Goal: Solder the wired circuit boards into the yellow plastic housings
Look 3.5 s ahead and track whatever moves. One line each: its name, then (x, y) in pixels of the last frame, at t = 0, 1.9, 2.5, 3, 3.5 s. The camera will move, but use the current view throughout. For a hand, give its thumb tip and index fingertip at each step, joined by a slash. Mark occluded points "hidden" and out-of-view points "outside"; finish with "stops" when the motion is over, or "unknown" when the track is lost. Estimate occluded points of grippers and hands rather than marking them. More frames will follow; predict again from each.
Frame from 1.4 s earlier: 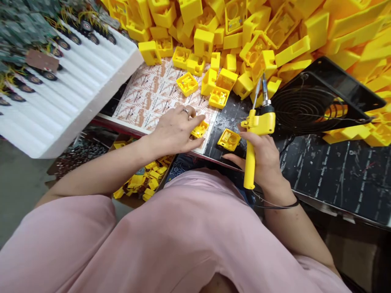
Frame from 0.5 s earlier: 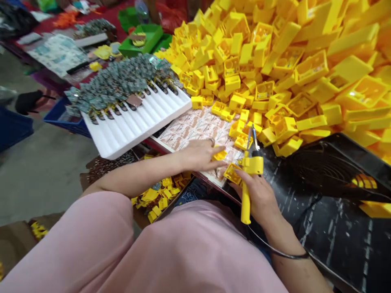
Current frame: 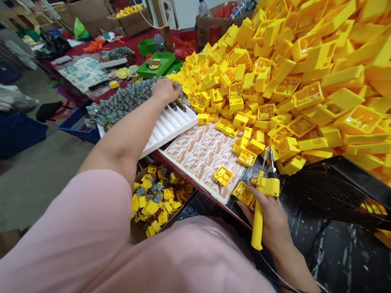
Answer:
yellow soldering gun: (266, 188) hidden (266, 213) (270, 213) (274, 213)
left hand: (181, 89)/(176, 90) (222, 174)/(222, 174) (223, 174)/(220, 174) (223, 176)/(223, 171) (221, 176)/(220, 178)

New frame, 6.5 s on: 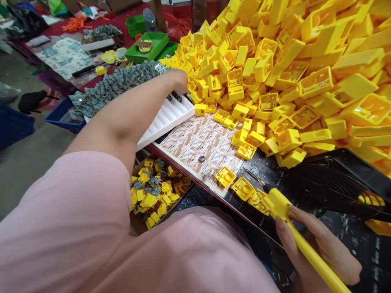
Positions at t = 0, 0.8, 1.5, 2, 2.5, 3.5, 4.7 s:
yellow soldering gun: (278, 204) (280, 204) (278, 205) (278, 204) (314, 186) (294, 180) (313, 194)
green wired circuit board: hidden (205, 81) (221, 131) stops
brown wired circuit board: hidden hidden hidden hidden (244, 148) (250, 186) (223, 184)
left hand: (192, 94)/(190, 91) (201, 88)/(196, 89) (190, 93)/(184, 93) (182, 64)/(173, 78) (238, 132)/(234, 138) (254, 171)/(242, 153) (260, 180)/(253, 179)
right hand: (277, 214)/(285, 207) (277, 212)/(292, 206) (273, 211)/(290, 208) (273, 212)/(290, 208) (289, 205)/(301, 186) (246, 189)/(263, 181) (244, 205)/(276, 190)

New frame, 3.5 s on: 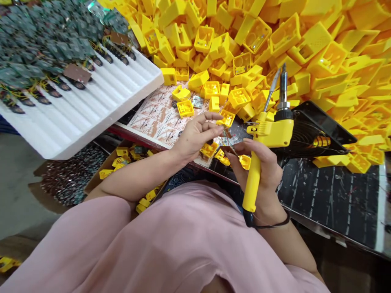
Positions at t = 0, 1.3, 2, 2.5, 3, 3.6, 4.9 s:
yellow soldering gun: (270, 133) (284, 143) (302, 173) (266, 176) (245, 173) (264, 174) (244, 180)
brown wired circuit board: (231, 149) (205, 152) hidden hidden hidden hidden hidden
left hand: (235, 132)/(221, 119) (240, 139)/(233, 142) (211, 145)/(210, 148) (213, 144)/(211, 148) (213, 145)/(211, 147) (213, 145)/(211, 148) (209, 150)/(206, 151)
right hand: (227, 154)/(244, 139) (227, 169)/(254, 147) (294, 204)/(320, 167) (257, 185)/(284, 177) (242, 180)/(254, 187) (256, 183)/(266, 189) (242, 191)/(255, 195)

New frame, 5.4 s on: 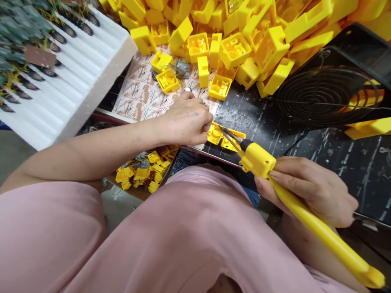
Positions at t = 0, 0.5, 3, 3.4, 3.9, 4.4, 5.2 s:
yellow soldering gun: (258, 160) (307, 144) (273, 163) (240, 166) (237, 167) (253, 164) (257, 159)
left hand: (203, 130)/(199, 132) (203, 132)/(210, 117) (196, 132)/(197, 135) stops
right hand: (259, 176)/(267, 180) (264, 166)/(288, 144) (267, 176)/(294, 156) (238, 176)/(248, 181) (239, 178)/(242, 184) (254, 175)/(260, 186) unknown

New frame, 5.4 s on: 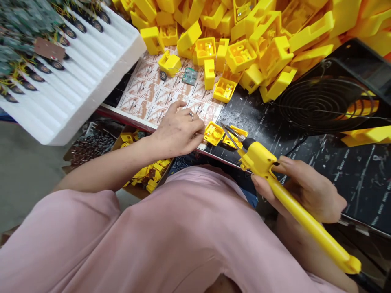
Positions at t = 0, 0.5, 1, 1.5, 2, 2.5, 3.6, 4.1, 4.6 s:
yellow soldering gun: (259, 160) (255, 158) (251, 159) (239, 157) (261, 150) (290, 141) (273, 122) (278, 137) (313, 168)
yellow plastic housing: (213, 133) (213, 133) (213, 133) (213, 133) (213, 133) (194, 138) hidden hidden hidden
green wired circuit board: (190, 76) (190, 76) (190, 76) (190, 76) (190, 76) (190, 76) (187, 122) (193, 132) hidden
left hand: (199, 131)/(197, 135) (203, 124)/(202, 126) (207, 122)/(204, 125) (205, 121)/(201, 125) (207, 123)/(200, 127) (195, 145)/(207, 135) (196, 121)/(192, 115) (196, 121)/(196, 124) (216, 125)/(215, 129)
right hand: (252, 173)/(278, 155) (250, 171)/(276, 155) (248, 170)/(260, 164) (236, 172)/(247, 176) unknown

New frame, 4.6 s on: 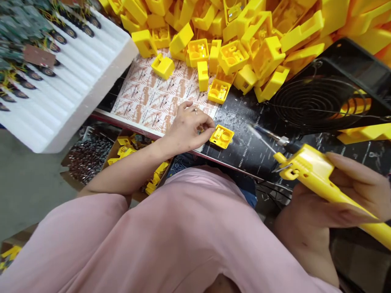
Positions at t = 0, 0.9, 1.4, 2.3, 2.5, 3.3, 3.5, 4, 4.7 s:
yellow soldering gun: (307, 168) (256, 160) (261, 160) (276, 156) (276, 156) (288, 147) (263, 126) (252, 118) (262, 173)
left hand: (211, 127)/(210, 131) (214, 126)/(210, 130) (214, 125)/(210, 130) (210, 117)/(211, 111) (198, 103)/(196, 108) (206, 122)/(207, 123) (211, 136)/(210, 134) (210, 129)/(211, 133) (208, 136)/(206, 139)
right hand: (325, 204)/(336, 155) (247, 172)/(261, 174) (256, 172)/(272, 179) (265, 168)/(307, 154) (268, 166)/(301, 153) (258, 173)/(267, 150) (229, 151)/(235, 139) (218, 150)/(226, 130) (262, 185)/(276, 173)

